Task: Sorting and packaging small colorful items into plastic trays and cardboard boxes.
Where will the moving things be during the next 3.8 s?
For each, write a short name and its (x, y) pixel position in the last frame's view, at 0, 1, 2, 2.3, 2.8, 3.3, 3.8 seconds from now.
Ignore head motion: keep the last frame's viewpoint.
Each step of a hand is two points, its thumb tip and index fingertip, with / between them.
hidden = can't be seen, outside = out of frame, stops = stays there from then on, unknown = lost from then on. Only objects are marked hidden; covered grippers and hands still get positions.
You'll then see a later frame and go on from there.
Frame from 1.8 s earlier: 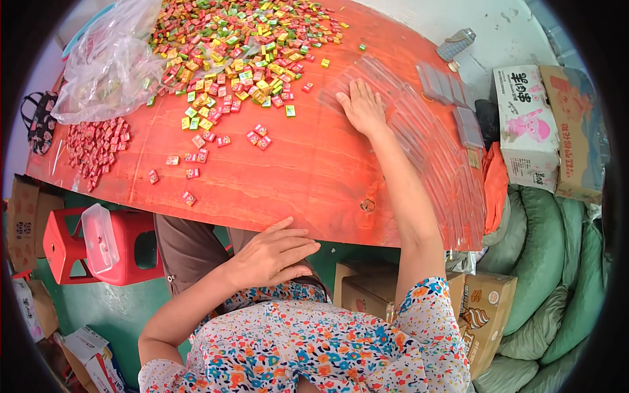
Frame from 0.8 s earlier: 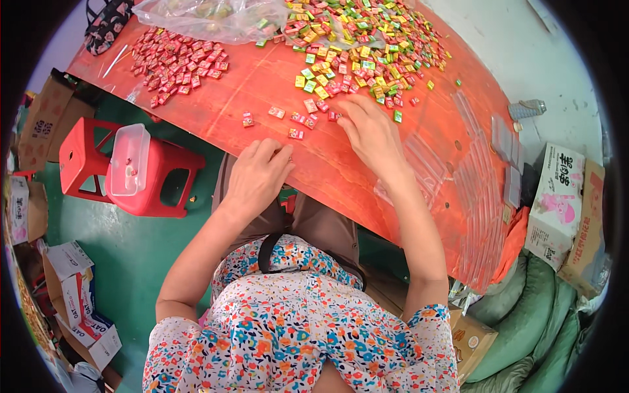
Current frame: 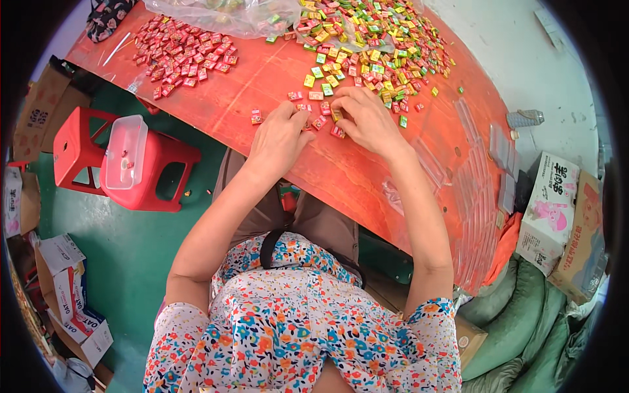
yellow wrapped candy: (337, 115) (335, 137) stops
red wrapped candy: (319, 122) (319, 122) (319, 122) (319, 122) (319, 122) (326, 141) (318, 140)
left hand: (307, 135)/(303, 118) (318, 128)/(317, 104) (304, 143)/(293, 131) (317, 151)/(298, 133) (326, 152)/(319, 121) (325, 152)/(323, 129) (291, 146)/(286, 126)
right hand: (339, 117)/(336, 105) (342, 109)/(340, 93) (349, 145)/(344, 132) (345, 142)/(339, 126) (349, 144)/(345, 125) (347, 144)/(343, 126) (343, 145)/(337, 126)

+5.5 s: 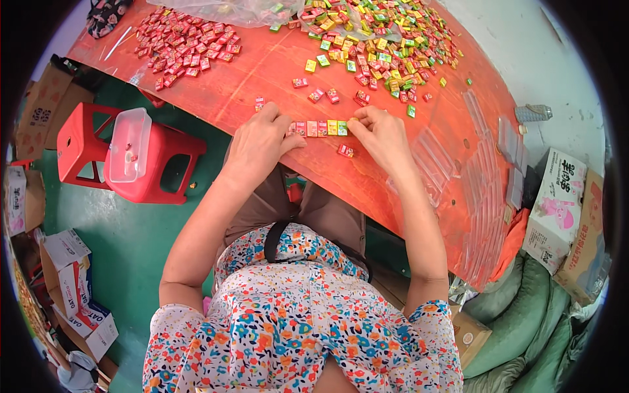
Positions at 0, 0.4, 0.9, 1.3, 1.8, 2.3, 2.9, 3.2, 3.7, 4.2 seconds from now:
yellow wrapped candy: (332, 128) (334, 126) (420, 145) (444, 155) (447, 164) stops
green wrapped candy: (342, 128) (344, 126) (425, 149) (447, 159) hidden hidden (449, 169) stops
red wrapped candy: (322, 128) (323, 126) (410, 141) (438, 150) (442, 156) stops
pink wrapped candy: (313, 129) (313, 127) (404, 137) (434, 145) (438, 150) stops
red wrapped candy: (301, 129) (303, 126) (396, 133) (430, 140) stops
left hand: (299, 140)/(283, 126) (306, 139)/(302, 114) (391, 140)/(394, 124) (422, 147)/(427, 134) (418, 166)/(429, 134) (417, 177)/(427, 133) (300, 120)/(295, 80) (293, 122)/(301, 88) (282, 132)/(288, 112) (354, 167)/(362, 105)
right hand: (354, 120)/(361, 115) (343, 139)/(341, 114) (412, 154)/(417, 139) (438, 163)/(444, 150) (431, 167)/(444, 150) (431, 174)/(443, 154) (329, 120)/(340, 87) (351, 127)/(346, 103) (321, 123)/(320, 106) (357, 41)/(364, 29)

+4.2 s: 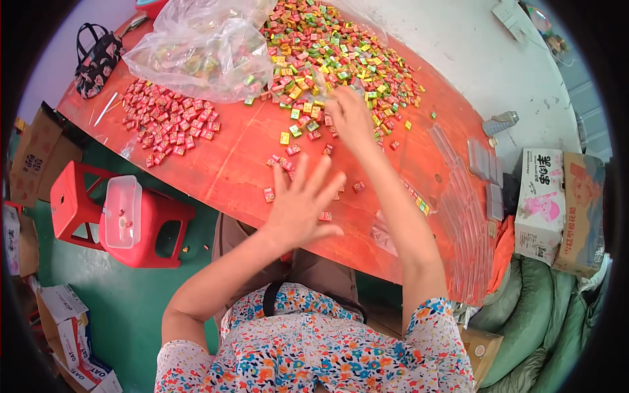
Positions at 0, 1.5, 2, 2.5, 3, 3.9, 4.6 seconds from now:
left hand: (336, 227)/(336, 170) (271, 169)/(273, 159) (279, 168)/(278, 156) (281, 154)/(275, 143) (130, 183)/(127, 174) (301, 201)/(307, 188) (291, 215)/(291, 201)
right hand: (325, 106)/(330, 92) (317, 169)/(311, 149) (313, 173)/(308, 155) (319, 181)/(318, 168) (338, 178)/(336, 166) (326, 216)/(329, 195) (476, 376)/outside

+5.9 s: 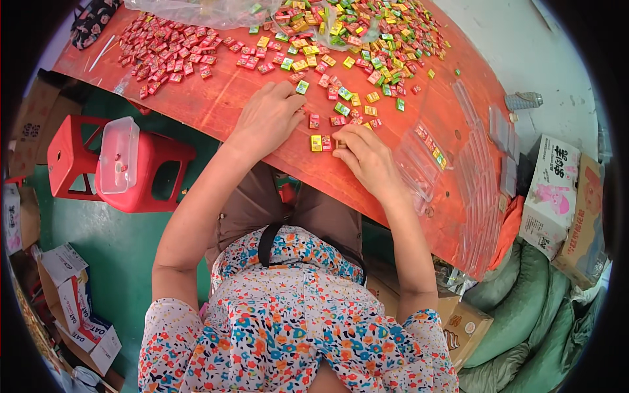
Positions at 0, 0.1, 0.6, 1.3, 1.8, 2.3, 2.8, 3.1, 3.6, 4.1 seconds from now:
yellow wrapped candy: (316, 143) (316, 143) (316, 143) (316, 143) (316, 143) (316, 143) (316, 144) (318, 146) (418, 150) (426, 159)
red wrapped candy: (326, 143) (326, 143) (326, 143) (326, 143) (326, 143) (326, 143) (330, 143) (333, 147) (425, 155) (431, 164)
orange wrapped candy: (340, 142) (336, 143) (335, 141) (335, 141) (335, 141) (335, 141) (335, 141) (336, 145) (428, 158) (435, 170)
green wrapped candy: (342, 109) (342, 109) (339, 107) (346, 141) (346, 144) (346, 144) (343, 144) (379, 151) (429, 162) (428, 165)
red wrapped candy: hidden (292, 115) (298, 140) (305, 143) (305, 143) (305, 143) (306, 144) (306, 145) (364, 143) (412, 144)
green wrapped candy: (302, 87) (302, 87) (302, 87) (302, 90) (286, 114) (295, 145) hidden hidden hidden hidden
left hand: (294, 112)/(298, 100) (286, 119)/(290, 106) (290, 143)/(303, 124) (294, 99)/(303, 83) (287, 119)/(284, 105) (297, 157)/(297, 136) (304, 158)/(308, 128) (305, 153)/(310, 133) (404, 152)/(410, 139) (391, 159)/(409, 129)
right hand: (337, 153)/(340, 138) (334, 151)/(334, 134) (342, 109)/(343, 99) (347, 143)/(353, 136) (350, 99)/(351, 89) (359, 142)/(362, 133) (340, 158)/(341, 128) (336, 153)/(336, 135) (418, 164)/(424, 151) (421, 169)/(434, 155)

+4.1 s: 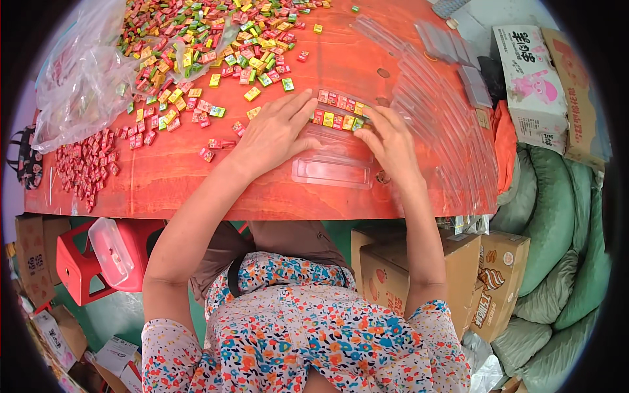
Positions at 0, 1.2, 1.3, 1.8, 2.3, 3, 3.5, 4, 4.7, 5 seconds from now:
green wrapped candy: (358, 125) (368, 134) stops
red wrapped candy: (318, 117) (331, 122) stops
left hand: (313, 142)/(314, 100) (317, 123)/(318, 118) (317, 125)/(318, 120) (329, 147)/(330, 122) (229, 154)/(215, 132) (153, 155)/(148, 140) (215, 166)/(209, 152) (170, 147)/(160, 126) (142, 138)/(139, 128) (147, 137)/(142, 128)
right hand: (354, 134)/(362, 109) (371, 138)/(371, 119) (376, 138)/(378, 120) (369, 152)/(381, 120) (268, 146)/(257, 126) (237, 157)/(228, 144) (211, 123)/(209, 115) (156, 112)/(151, 107) (142, 115)/(137, 102) (175, 115)/(165, 109)

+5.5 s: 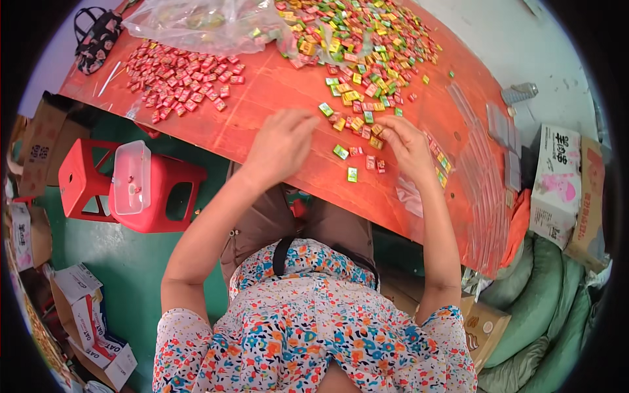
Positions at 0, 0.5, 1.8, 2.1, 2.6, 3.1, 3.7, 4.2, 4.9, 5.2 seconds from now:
green wrapped candy: (340, 151) (335, 163) (300, 162) (302, 163) hidden hidden hidden hidden (327, 163) (327, 164)
red wrapped candy: (356, 151) (356, 151) (315, 154) (318, 159) hidden hidden (337, 164) stops
red wrapped candy: (371, 162) (366, 164) hidden hidden (352, 149) (351, 153) (350, 157) (350, 157) (350, 157) (347, 164)
left hand: (304, 134)/(314, 118) (334, 171)/(332, 158) (308, 171)/(301, 152) (309, 170)/(307, 140) (318, 167)/(313, 151) (306, 171)/(299, 159) (330, 174)/(326, 159) (354, 148)/(351, 138) (322, 161)/(313, 152) (326, 173)/(335, 146)
right hand: (382, 131)/(375, 122) (376, 175)/(372, 158) (320, 158)/(320, 148) (325, 163)/(323, 150) (354, 155)/(357, 139) (316, 163)/(314, 146) (353, 176)/(353, 156) (376, 148)/(374, 136) (358, 174)/(367, 153) (343, 173)/(344, 151)

